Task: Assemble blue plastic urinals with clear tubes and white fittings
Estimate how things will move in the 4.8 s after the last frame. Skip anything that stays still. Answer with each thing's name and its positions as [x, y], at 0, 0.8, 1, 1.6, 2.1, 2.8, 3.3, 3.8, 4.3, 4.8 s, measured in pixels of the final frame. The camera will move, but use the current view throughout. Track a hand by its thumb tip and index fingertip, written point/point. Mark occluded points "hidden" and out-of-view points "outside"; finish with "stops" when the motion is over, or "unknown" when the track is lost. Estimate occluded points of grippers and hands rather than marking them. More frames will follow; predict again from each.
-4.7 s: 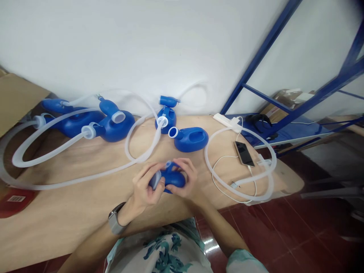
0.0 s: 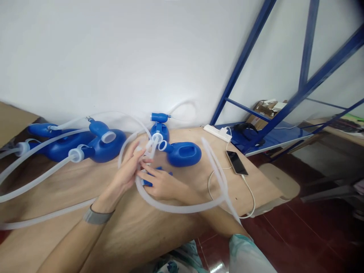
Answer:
large blue urinal bottle: [184, 154] [181, 155] [183, 156] [185, 157] [186, 158] [186, 159] [186, 160] [186, 160] [187, 160] [188, 163]
clear tube with white fitting: [191, 209] [200, 176] [200, 181] [203, 184] [205, 187] [205, 185] [206, 186] [208, 187] [210, 186] [211, 181]
left hand: [146, 147]/[140, 139] [160, 153]/[164, 141] [164, 158]/[168, 145] unknown
right hand: [144, 183]/[138, 181] [179, 152]/[183, 143] [182, 152]/[187, 146] [183, 154]/[188, 146] [182, 154]/[189, 147] [184, 155]/[190, 148] [184, 156]/[189, 149] [183, 156]/[190, 149] [184, 157]/[189, 150] [179, 151]/[184, 151]

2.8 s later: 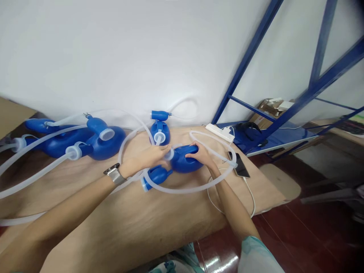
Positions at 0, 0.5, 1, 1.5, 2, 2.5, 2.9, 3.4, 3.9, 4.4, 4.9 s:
small blue urinal receiver with white cap: [156, 177] [156, 177] [156, 177] [156, 177] [156, 177] [156, 177] [156, 177] [156, 177] [156, 177] [158, 173] [92, 160]
large blue urinal bottle: [187, 159] [186, 159] [186, 160] [187, 160] [188, 163] [187, 162] [187, 163] [188, 154] [191, 147] stops
clear tube with white fitting: [205, 187] [206, 188] [207, 189] [210, 187] [212, 182] [214, 185] [215, 188] [229, 223] [225, 244] [224, 247] [194, 220]
left hand: [166, 161]/[171, 150] [171, 161]/[173, 154] [172, 161]/[173, 149] [164, 161]/[174, 149] [179, 156]/[178, 153] [179, 155]/[177, 155] [176, 152]/[174, 153] [180, 146]/[177, 146] [156, 160]/[159, 156] [156, 183]/[163, 167] [96, 174]/[89, 139]
right hand: [184, 154]/[190, 147] [184, 155]/[190, 148] [183, 156]/[190, 148] [184, 156]/[190, 149] [179, 150]/[184, 150] [177, 154]/[182, 149] [176, 151]/[183, 148] [178, 190]/[174, 191] [175, 183]/[176, 178] [178, 162]/[177, 154] [169, 140]/[163, 135]

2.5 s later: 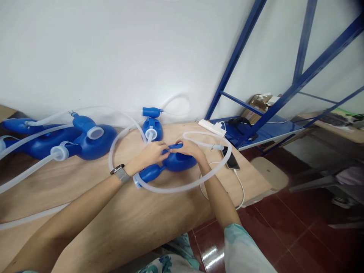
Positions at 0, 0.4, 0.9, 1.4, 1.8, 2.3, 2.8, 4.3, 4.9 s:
small blue urinal receiver with white cap: [149, 174] [149, 174] [149, 174] [149, 174] [150, 170] [71, 159] [97, 152] hidden [115, 154]
large blue urinal bottle: [179, 159] [179, 159] [179, 150] [182, 143] stops
clear tube with white fitting: [205, 179] [206, 182] [219, 214] [213, 234] [212, 237] [183, 213] [198, 201] [191, 198] [196, 200]
left hand: [170, 152]/[169, 152] [168, 149]/[166, 150] [171, 143]/[169, 142] [147, 157]/[150, 154] [149, 180]/[155, 164] [78, 174]/[68, 138] [99, 160]/[103, 142] unknown
right hand: [169, 151]/[174, 146] [168, 148]/[175, 144] [170, 186]/[167, 187] [167, 179]/[167, 174] [169, 158]/[168, 151] [158, 137]/[152, 132] [143, 151]/[156, 146] [155, 135]/[159, 150] [153, 134]/[157, 146]

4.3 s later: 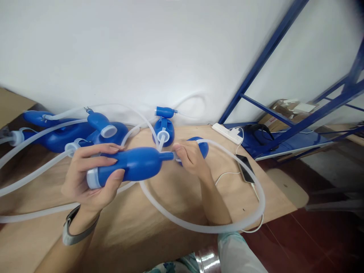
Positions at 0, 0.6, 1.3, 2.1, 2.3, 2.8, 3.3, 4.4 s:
small blue urinal receiver with white cap: hidden [134, 166] [142, 169] [154, 139] [152, 146] [142, 158] [121, 142] hidden
clear tube with white fitting: [219, 229] [222, 229] [222, 228] [223, 231] [235, 230] [221, 227] [218, 225] [217, 223]
right hand: [176, 143]/[177, 159] [172, 141]/[174, 153] [177, 147]/[178, 164] [177, 135]/[176, 150] [175, 140]/[174, 150] [166, 141]/[167, 157] [169, 139]/[160, 137] [175, 149]/[168, 150]

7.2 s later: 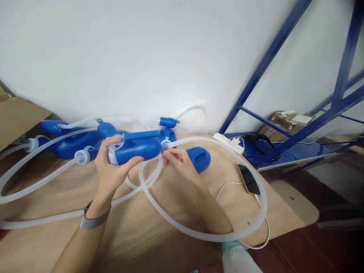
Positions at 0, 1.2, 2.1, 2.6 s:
small blue urinal receiver with white cap: [136, 149] [126, 140] [191, 161] [195, 153]
large blue urinal bottle: [197, 159] [197, 168] [195, 182] [192, 181]
clear tube with white fitting: [222, 238] [217, 268] [268, 265] [266, 260]
left hand: [141, 152]/[123, 141] [131, 146]/[118, 134] [177, 167]/[183, 174] [183, 160]/[189, 172]
right hand: [162, 150]/[164, 162] [194, 164]/[191, 160] [209, 181]/[203, 178] [206, 182]/[203, 181]

